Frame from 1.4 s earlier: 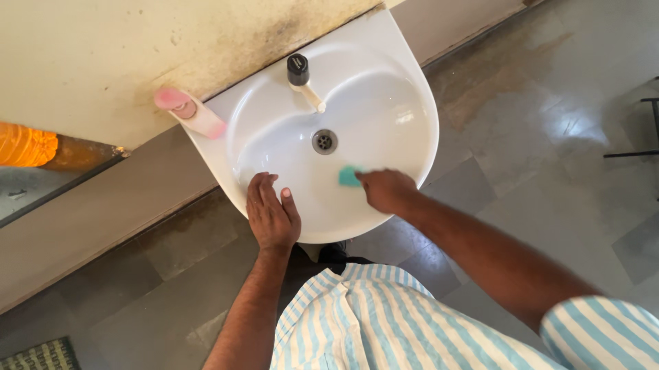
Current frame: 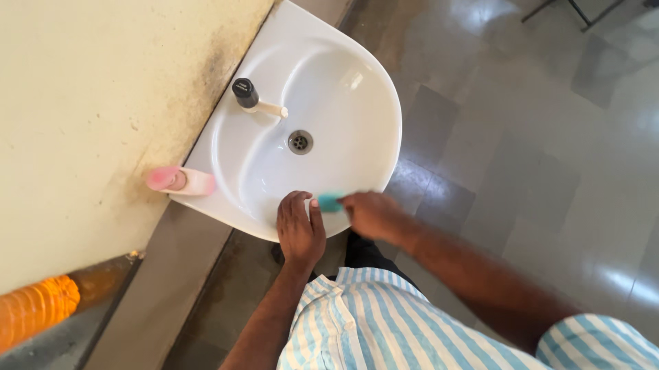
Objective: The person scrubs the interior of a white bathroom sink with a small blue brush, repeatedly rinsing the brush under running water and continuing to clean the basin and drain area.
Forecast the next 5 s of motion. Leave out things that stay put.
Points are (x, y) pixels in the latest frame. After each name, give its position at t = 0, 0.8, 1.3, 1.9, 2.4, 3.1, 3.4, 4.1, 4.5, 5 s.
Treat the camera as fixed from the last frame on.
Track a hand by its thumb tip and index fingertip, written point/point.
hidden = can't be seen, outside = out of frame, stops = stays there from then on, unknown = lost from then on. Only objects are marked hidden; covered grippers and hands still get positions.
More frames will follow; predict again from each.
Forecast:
small blue scrub brush: (331, 203) (368, 167) (372, 142) (361, 107) (362, 100) (316, 115) (345, 120) (312, 188) (309, 211) (276, 200)
left hand: (314, 201)/(309, 195) (320, 209)/(313, 202) (319, 202)/(311, 199) (334, 198)/(322, 193) (336, 197)/(325, 194) (332, 197)/(323, 199) (331, 198)/(322, 200) (324, 200)/(314, 195) (296, 209)/(298, 199) (259, 217)/(262, 209)
right hand: (350, 210)/(341, 205) (377, 183)/(372, 173) (391, 160)/(379, 150) (384, 117)/(366, 110) (383, 114)/(364, 106) (343, 117)/(322, 112) (368, 126)/(350, 120) (331, 189)/(318, 186) (325, 204)/(314, 200) (295, 206)/(288, 198)

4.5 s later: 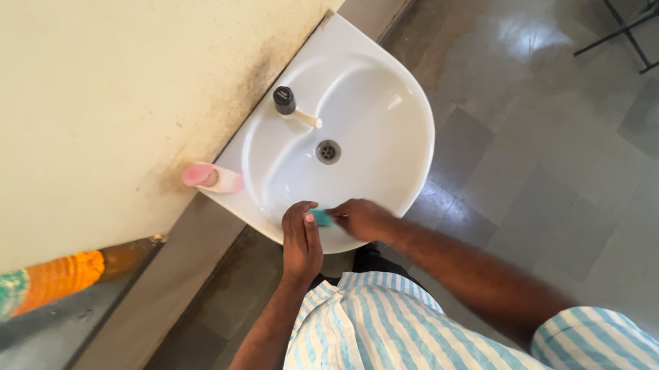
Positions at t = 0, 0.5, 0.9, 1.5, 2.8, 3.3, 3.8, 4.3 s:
small blue scrub brush: (322, 217) (292, 202) (290, 196) (365, 207) (306, 173) (316, 151) (293, 171) (289, 181)
left hand: (310, 216)/(313, 206) (273, 220)/(278, 212) (269, 220)/(274, 213) (276, 221)/(277, 214) (296, 208)/(293, 191) (290, 208)/(291, 190) (282, 207)/(285, 184) (279, 207)/(279, 180)
right hand: (339, 212)/(329, 207) (310, 210)/(303, 201) (306, 203)/(303, 195) (378, 213)/(369, 204) (321, 185)/(317, 179) (324, 161)/(321, 165) (307, 181)/(303, 182) (295, 189)/(292, 183)

